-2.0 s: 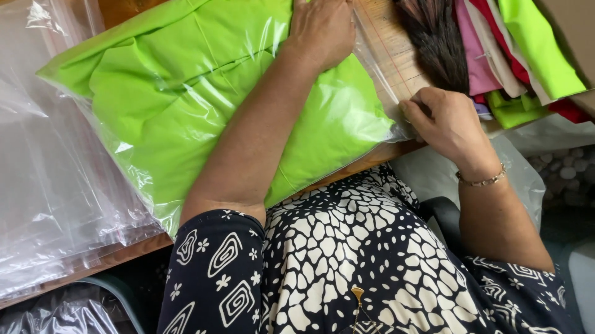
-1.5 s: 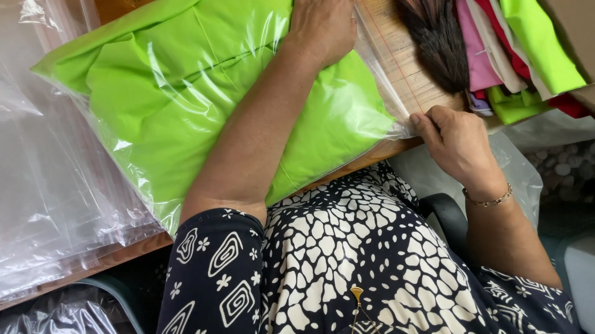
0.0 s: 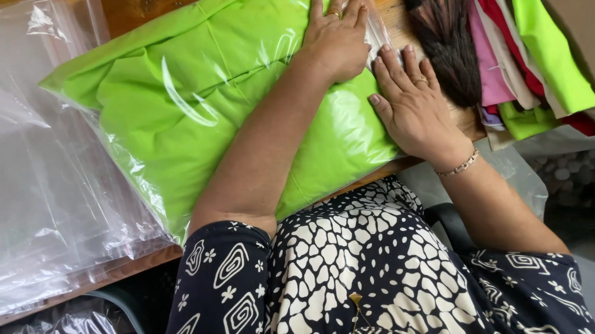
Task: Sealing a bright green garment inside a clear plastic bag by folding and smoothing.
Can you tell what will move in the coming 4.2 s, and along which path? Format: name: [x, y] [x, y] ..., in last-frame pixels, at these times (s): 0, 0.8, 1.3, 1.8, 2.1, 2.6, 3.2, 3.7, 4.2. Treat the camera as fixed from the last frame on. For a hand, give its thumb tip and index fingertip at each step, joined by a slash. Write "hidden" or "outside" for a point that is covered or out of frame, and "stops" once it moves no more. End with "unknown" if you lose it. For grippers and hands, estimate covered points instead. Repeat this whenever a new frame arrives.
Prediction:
bright green garment in clear plastic bag: [232, 104] [239, 105] [238, 100] [274, 117] [290, 106] [284, 104] [283, 98] [278, 105] [281, 113]
left hand: [370, 44]/[366, 3] [367, 37]/[366, 34] unknown
right hand: [372, 97]/[375, 58] [402, 101]/[408, 78] [409, 91]/[394, 83] [428, 84]/[424, 69] [341, 99]/[373, 24] [314, 97]/[328, 37] [318, 101]/[330, 44] [328, 108]/[337, 47] [267, 28]/[283, 8]

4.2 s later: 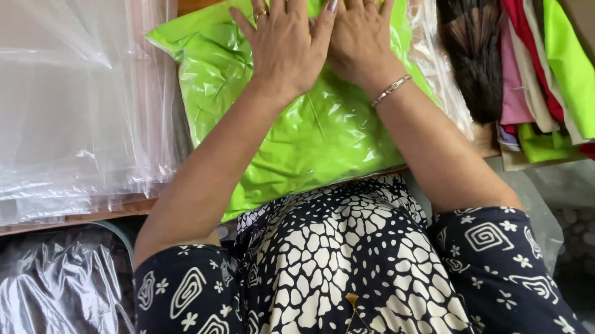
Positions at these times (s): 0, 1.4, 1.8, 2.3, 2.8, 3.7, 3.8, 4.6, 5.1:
bright green garment in clear plastic bag: [309, 97] [305, 88] [307, 90] [304, 88] [297, 84] [304, 83] [305, 79] [302, 78] [305, 74]
dark feather duster: [470, 45] [470, 45] [470, 45] [470, 45] [470, 45] [470, 45] [470, 45] [471, 39] [421, 46]
right hand: [312, 17]/[330, 3] [314, 35]/outside [315, 36]/outside [307, 32]/outside [298, 63]/[320, 5] [394, 63]/[400, 22] [440, 64]/[464, 28] [481, 70]/[490, 43] [461, 112]/[456, 70]

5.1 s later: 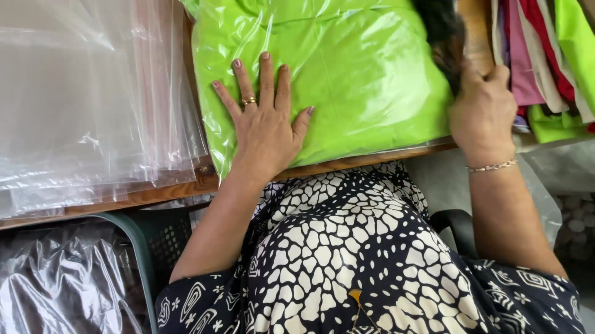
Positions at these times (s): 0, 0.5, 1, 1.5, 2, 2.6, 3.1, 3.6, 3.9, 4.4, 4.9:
bright green garment in clear plastic bag: [321, 56] [316, 61] [317, 58] [310, 64] [309, 62] [311, 65] [314, 60] [315, 57] [315, 56] [312, 57] [309, 63]
dark feather duster: [441, 26] [357, 53] [496, 33] [495, 44] [495, 44] [495, 44] [500, 38] [483, 21] [263, 65] [456, 43] [415, 40]
left hand: [314, 108]/[285, 64] [315, 107]/[286, 65] [302, 107]/[277, 69] [298, 108]/[274, 71] [299, 110]/[274, 71] [299, 108]/[274, 70] [301, 107]/[275, 69] [304, 104]/[277, 66] [306, 106]/[292, 82] [308, 103]/[280, 64] [308, 105]/[278, 65]
right hand: [473, 96]/[468, 55] [434, 132]/[423, 96] [519, 72]/[521, 43] [449, 94]/[470, 86] [444, 87]/[465, 66] [461, 124]/[469, 142] [495, 84]/[522, 62] [480, 58]/[499, 21] [368, 126]/[337, 92] [472, 74]/[479, 41] [449, 82]/[435, 43]

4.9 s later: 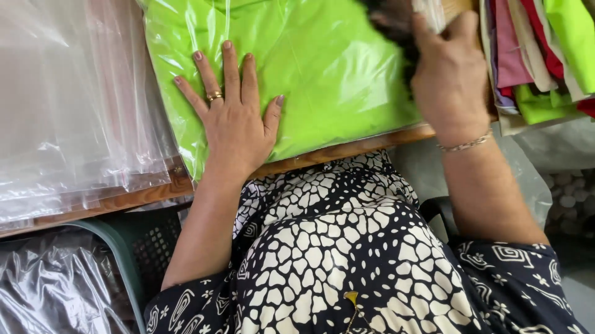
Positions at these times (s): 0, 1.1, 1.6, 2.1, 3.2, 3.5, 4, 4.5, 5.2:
bright green garment in clear plastic bag: [279, 48] [290, 43] [288, 42] [289, 43] [292, 46] [291, 50] [300, 45] [295, 48] [301, 48]
dark feather duster: [392, 17] [496, 11] [496, 11] hidden [343, 12] [361, 9] [250, 49] [462, 1] [451, 6]
left hand: [281, 95]/[247, 52] [280, 95]/[247, 53] [282, 99]/[248, 56] [280, 98]/[246, 56] [297, 115]/[264, 70] [297, 119]/[263, 69] [301, 124]/[273, 82] [307, 115]/[272, 66] [317, 124]/[278, 69]
right hand: [432, 62]/[415, 19] outside/[418, 1] unknown

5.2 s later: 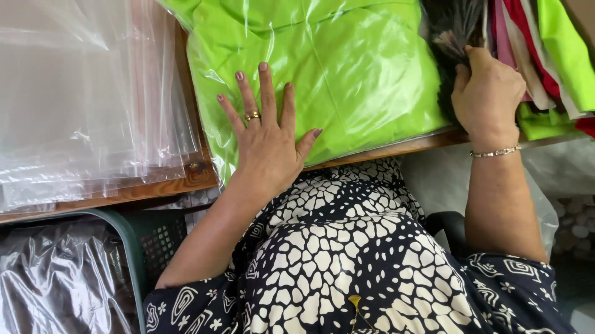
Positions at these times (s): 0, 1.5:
bright green garment in clear plastic bag: [311, 58] [310, 78]
dark feather duster: [453, 28] [480, 37]
left hand: [323, 128]/[289, 76] outside
right hand: [462, 68]/[465, 49] [420, 101]/[445, 72]

